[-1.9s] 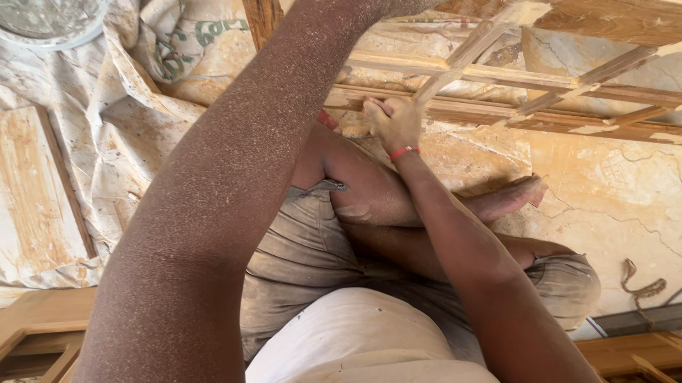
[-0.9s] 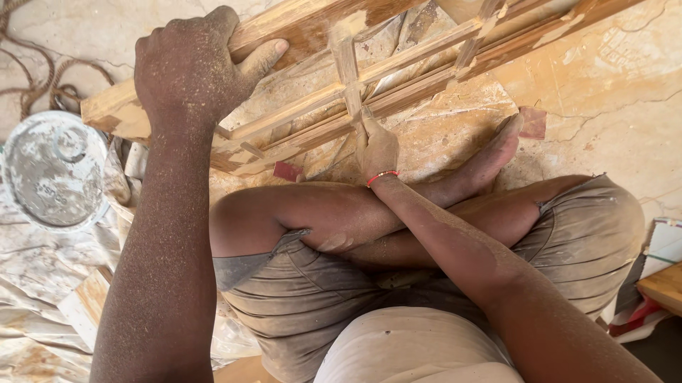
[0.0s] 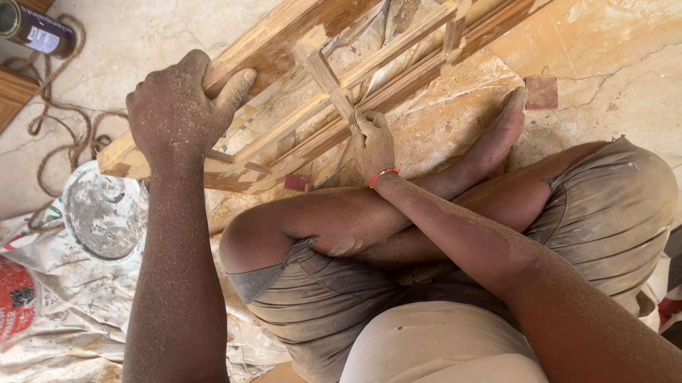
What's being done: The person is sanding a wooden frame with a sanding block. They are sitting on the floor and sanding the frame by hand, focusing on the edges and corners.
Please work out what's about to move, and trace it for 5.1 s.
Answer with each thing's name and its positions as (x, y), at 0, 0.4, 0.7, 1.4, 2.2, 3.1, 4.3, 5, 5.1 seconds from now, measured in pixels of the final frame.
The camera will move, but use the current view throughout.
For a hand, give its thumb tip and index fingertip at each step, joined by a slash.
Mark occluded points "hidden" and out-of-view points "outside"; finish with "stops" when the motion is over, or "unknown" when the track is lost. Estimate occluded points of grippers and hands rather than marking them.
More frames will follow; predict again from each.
wooden lattice frame: (437, 19) (435, 11) (449, 17) (445, 17) (441, 8) outside (428, 27) (423, 18) (429, 21)
small folded reddish sandpaper: (360, 119) (357, 98) (362, 110) (356, 97) (413, 44) (340, 83) (451, 36) (460, 44) (458, 58)
left hand: (254, 79)/(207, 90) (257, 72)/(208, 89) (260, 75)/(211, 89) (260, 69)/(211, 86) (249, 70)/(201, 87) (250, 68)/(202, 85) (243, 86)/(187, 95) (228, 74)/(181, 76) (231, 78)/(181, 75)
right hand: (354, 124)/(353, 110) (348, 115)/(347, 93) (350, 117)/(348, 93) (364, 114)/(358, 98) (390, 75)/(412, 66) (355, 116)/(358, 85) (433, 41)/(452, 41) (441, 49)/(455, 50) (437, 53)/(447, 55)

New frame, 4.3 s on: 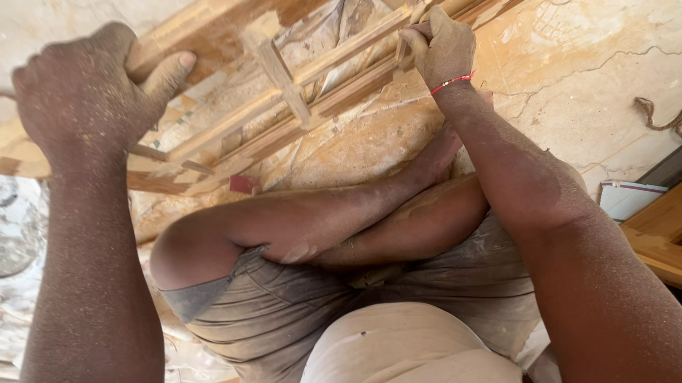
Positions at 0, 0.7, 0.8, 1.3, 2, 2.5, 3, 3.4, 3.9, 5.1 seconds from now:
wooden lattice frame: (396, 19) (393, 10) (398, 13) (390, 16) (390, 20) (409, 18) outside outside outside outside
small folded reddish sandpaper: (419, 31) (427, 40) (425, 54) (412, 64) (356, 96) (342, 112) (370, 82) (336, 64) (268, 47) (274, 37)
left hand: (191, 72)/(123, 79) (173, 57)/(112, 57) (177, 61)/(113, 54) (182, 68)/(124, 65) (198, 54)/(139, 40) (204, 57)/(139, 64) (206, 61)/(151, 73) (194, 56)/(147, 53) (196, 68)/(151, 75) (207, 77)/(166, 90)
right hand: (401, 35)/(420, 36) (408, 44)/(422, 46) (404, 48)/(414, 50) (383, 70)/(387, 72) (336, 99)/(340, 102) (329, 104)/(337, 110) (353, 77)/(350, 82) (333, 65)/(328, 53) (278, 80)/(278, 48) (271, 59)/(258, 50)

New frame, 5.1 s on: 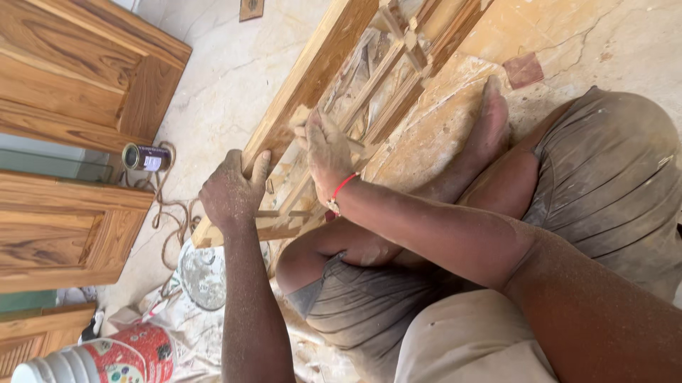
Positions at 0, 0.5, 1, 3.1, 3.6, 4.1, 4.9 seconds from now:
wooden lattice frame: (405, 45) (411, 62) (339, 124) hidden hidden hidden (353, 99)
small folded reddish sandpaper: (309, 117) (313, 122) hidden (385, 26) (386, 2) (408, 23) (401, 8)
left hand: (269, 160)/(245, 177) (271, 150)/(243, 168) (258, 154)/(229, 165) unknown
right hand: (310, 134)/(301, 130) (317, 104)/(305, 103) (336, 59)/(335, 67) (375, 12)/(390, 15) (374, 14)/(391, 15) (403, 10)/(419, 16) (405, 4)/outside

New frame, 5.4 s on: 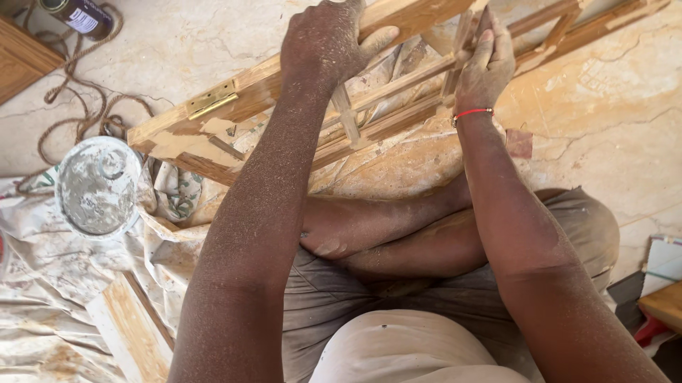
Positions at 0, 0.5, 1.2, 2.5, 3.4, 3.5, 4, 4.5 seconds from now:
wooden lattice frame: (442, 64) (458, 54) (441, 58) (443, 57) (453, 46) (456, 51) stops
small folded reddish sandpaper: (483, 23) (456, 80) (442, 68) (446, 64) (456, 46) (454, 61) (439, 91) (455, 66)
left hand: (396, 35)/(357, 17) (401, 26)/(357, 17) (394, 27)/(352, 18) (392, 28)/(349, 24) (395, 23)/(348, 28) (394, 24)/(347, 27) (392, 20)/(347, 24) (394, 22)/(348, 20)
right hand: (492, 33)/(491, 16) (451, 90)/(453, 79) (406, 69)/(440, 64) (419, 65)/(439, 49) (430, 74)/(452, 53) (426, 87)/(450, 67) (429, 86)/(439, 75) (432, 74)/(454, 53)

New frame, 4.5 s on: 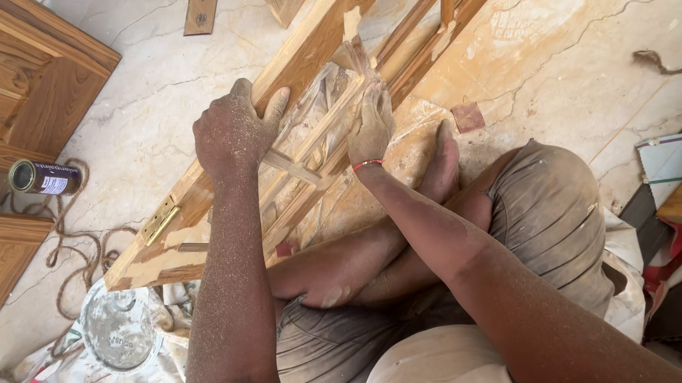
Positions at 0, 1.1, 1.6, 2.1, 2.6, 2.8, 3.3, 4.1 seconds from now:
wooden lattice frame: (357, 85) (348, 97) (349, 105) (354, 91) (351, 94) (349, 95) (351, 103) (352, 99)
small folded reddish sandpaper: (375, 85) (346, 12) (358, 33) (362, 50) (356, 42) (354, 41) (357, 49) (364, 35)
right hand: (359, 101)/(369, 74) (345, 70)/(346, 33) (359, 78)/(357, 40) (372, 66)/(368, 47) (366, 55)/(362, 48) (362, 55)/(362, 42) (362, 62)/(354, 42) (358, 33)/(366, 15)

